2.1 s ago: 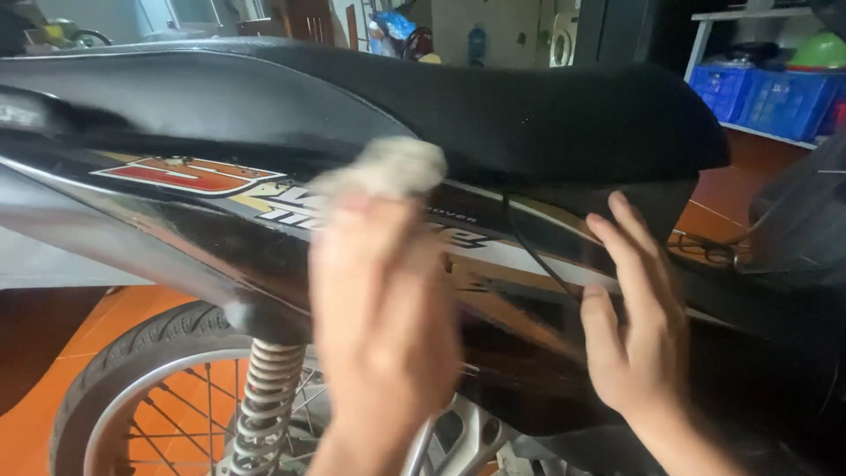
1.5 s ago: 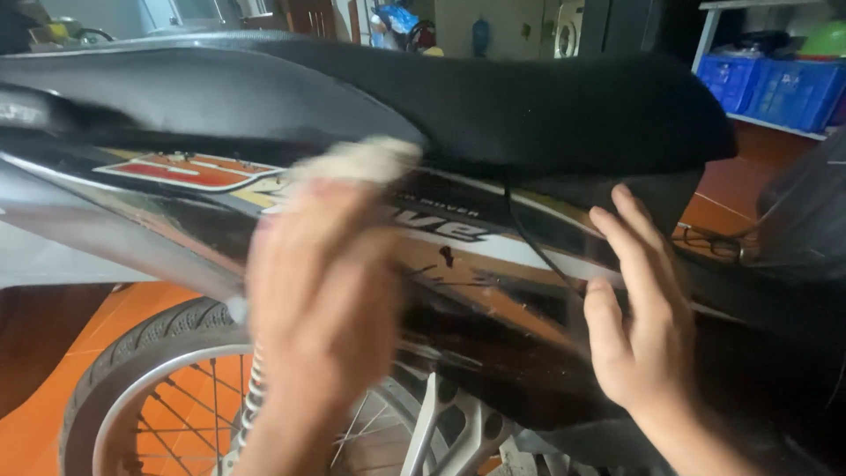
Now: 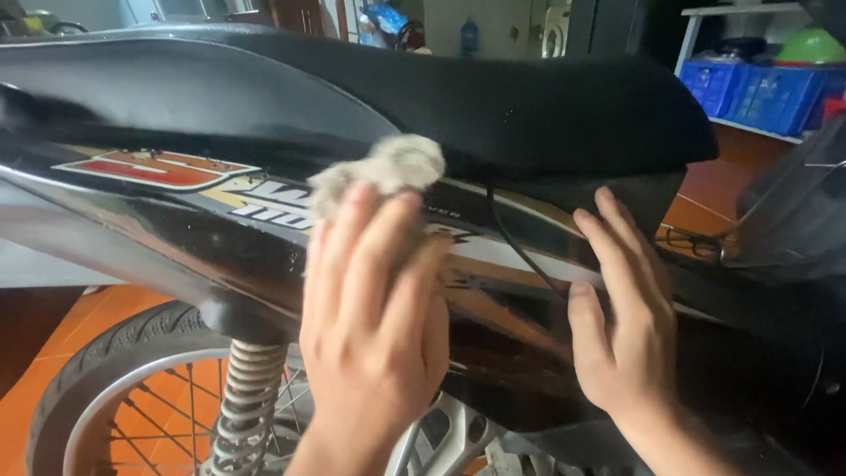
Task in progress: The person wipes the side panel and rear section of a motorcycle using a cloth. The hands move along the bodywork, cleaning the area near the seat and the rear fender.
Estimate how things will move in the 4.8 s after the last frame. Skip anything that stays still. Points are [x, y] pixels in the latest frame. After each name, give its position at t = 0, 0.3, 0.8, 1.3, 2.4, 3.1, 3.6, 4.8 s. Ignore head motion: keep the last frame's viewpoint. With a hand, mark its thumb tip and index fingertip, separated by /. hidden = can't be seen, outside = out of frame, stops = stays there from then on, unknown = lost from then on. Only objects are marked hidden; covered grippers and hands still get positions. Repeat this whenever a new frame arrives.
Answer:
beige cleaning cloth: [381, 185] [218, 171] [163, 179] [208, 181] [293, 180] [333, 192] [355, 201] [52, 136]
left hand: [431, 269]/[443, 241] [242, 218]/[257, 182] [216, 228]/[219, 185] [288, 252]/[292, 204] [321, 262]/[341, 223] [374, 282]/[393, 233] [399, 272]/[415, 238] [106, 188]/[91, 138]
right hand: [589, 281]/[582, 214] [497, 307]/[520, 210] [484, 313]/[492, 223] [498, 300]/[500, 224] [496, 301]/[504, 223] [496, 302]/[505, 224] [500, 304]/[507, 224] [504, 302]/[516, 223]

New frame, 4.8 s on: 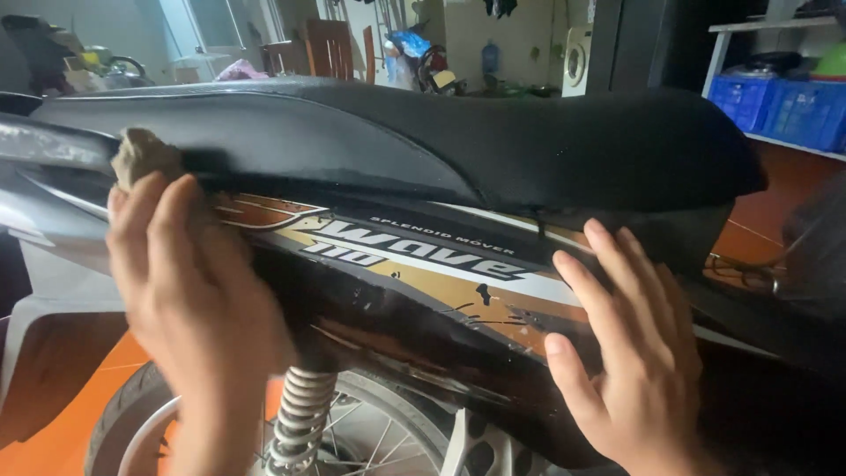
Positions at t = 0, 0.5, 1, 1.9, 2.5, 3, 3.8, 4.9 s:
beige cleaning cloth: [156, 182] [204, 201] [327, 204] [213, 194] [334, 201] [324, 199] [220, 206] [556, 304]
left hand: [195, 226]/[186, 183] [254, 243]/[267, 207] [364, 283]/[389, 231] [263, 242]/[253, 205] [376, 269]/[393, 225] [362, 258]/[381, 220] [249, 254]/[258, 212] [564, 396]/[579, 291]
right hand: [554, 335]/[564, 258] [556, 336]/[563, 262] [555, 335]/[559, 260] [554, 335]/[560, 260] [555, 338]/[562, 262] [555, 339]/[564, 263] [551, 341]/[561, 265] [582, 290]/[577, 289]

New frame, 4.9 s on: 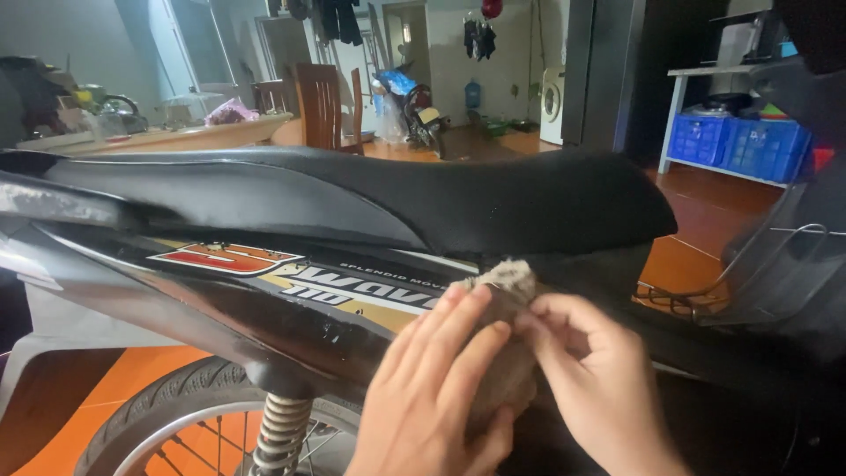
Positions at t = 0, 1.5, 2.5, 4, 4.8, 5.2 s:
beige cleaning cloth: [497, 337] [547, 353] [489, 369] [594, 315] [484, 370] [470, 357]
left hand: [500, 417]/[505, 327] [467, 303]/[465, 306] [365, 273]/[370, 229] [463, 306]/[459, 433] [340, 290]/[362, 303] [306, 274]/[281, 277]
right hand: [522, 324]/[520, 323] [609, 276]/[603, 217] [615, 298]/[593, 244] [697, 267]/[554, 215] [618, 284]/[621, 247] [642, 264]/[645, 215]

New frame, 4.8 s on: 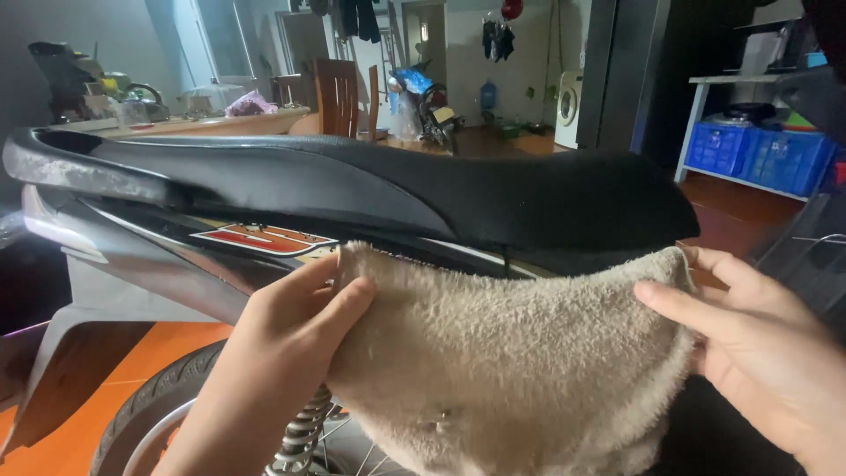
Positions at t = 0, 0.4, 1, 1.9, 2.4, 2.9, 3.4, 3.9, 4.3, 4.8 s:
beige cleaning cloth: [509, 364] [497, 350] [509, 347] [505, 362] [515, 363] [523, 367] [524, 359] [531, 343] [527, 372] [524, 339]
left hand: [373, 279]/[392, 293] [342, 262]/[314, 265] [339, 318]/[323, 232] [349, 309]/[348, 331] [346, 283]/[344, 274] [346, 306]/[338, 238] [389, 338]/[331, 227] [381, 368]/[361, 271] [374, 323]/[372, 268] [351, 318]/[368, 294]
right hand: [645, 286]/[648, 250] [671, 267]/[675, 219] [659, 275]/[678, 207] [669, 284]/[670, 269] [678, 267]/[663, 266] [646, 254]/[623, 234] [499, 207]/[565, 138] [655, 295]/[682, 208] [653, 294]/[673, 190] [669, 300]/[665, 261]

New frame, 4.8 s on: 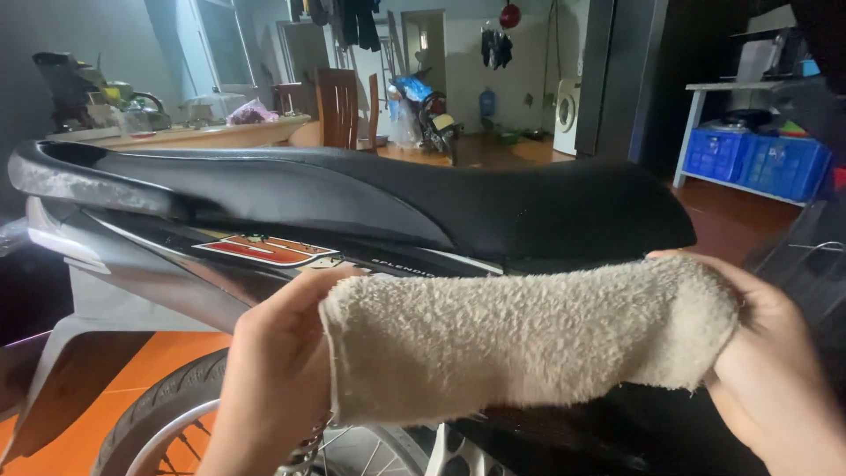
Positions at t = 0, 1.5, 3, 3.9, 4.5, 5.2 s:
beige cleaning cloth: [526, 336] [543, 391] [341, 262] [347, 262] [316, 263] [403, 296]
left hand: [358, 315]/[374, 291] [521, 381]/[492, 338] [433, 296]/[355, 231] [408, 299]/[366, 241] [363, 294]/[355, 244] [407, 340]/[434, 296]
right hand: [667, 298]/[664, 259] [559, 353]/[500, 354] [569, 338]/[572, 283] [575, 345]/[579, 287] [579, 345]/[582, 289] [577, 359]/[578, 295]

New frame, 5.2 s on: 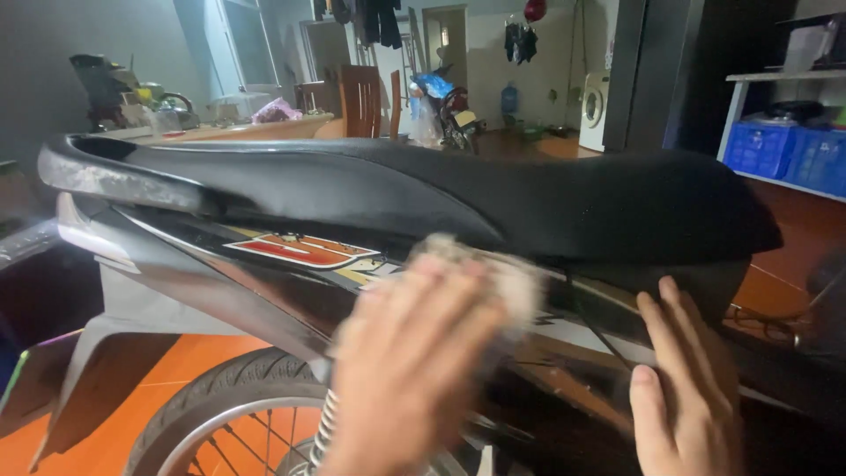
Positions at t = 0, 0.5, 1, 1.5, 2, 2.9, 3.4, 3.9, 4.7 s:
beige cleaning cloth: [456, 297] [441, 278] [536, 323] [519, 327] [593, 353] [671, 397] [667, 407] [587, 373] [706, 401]
left hand: [460, 347]/[492, 298] [457, 332]/[478, 269] [600, 396]/[605, 313] [444, 374]/[432, 307] [423, 329]/[415, 286] [418, 335]/[414, 291] stops
right hand: [648, 372]/[648, 300] [648, 375]/[651, 304] [586, 416]/[542, 338] [404, 419]/[469, 290] [582, 404]/[600, 304] [639, 458]/[646, 374] [608, 434]/[642, 355] [592, 406]/[575, 342] [684, 409]/[676, 343]

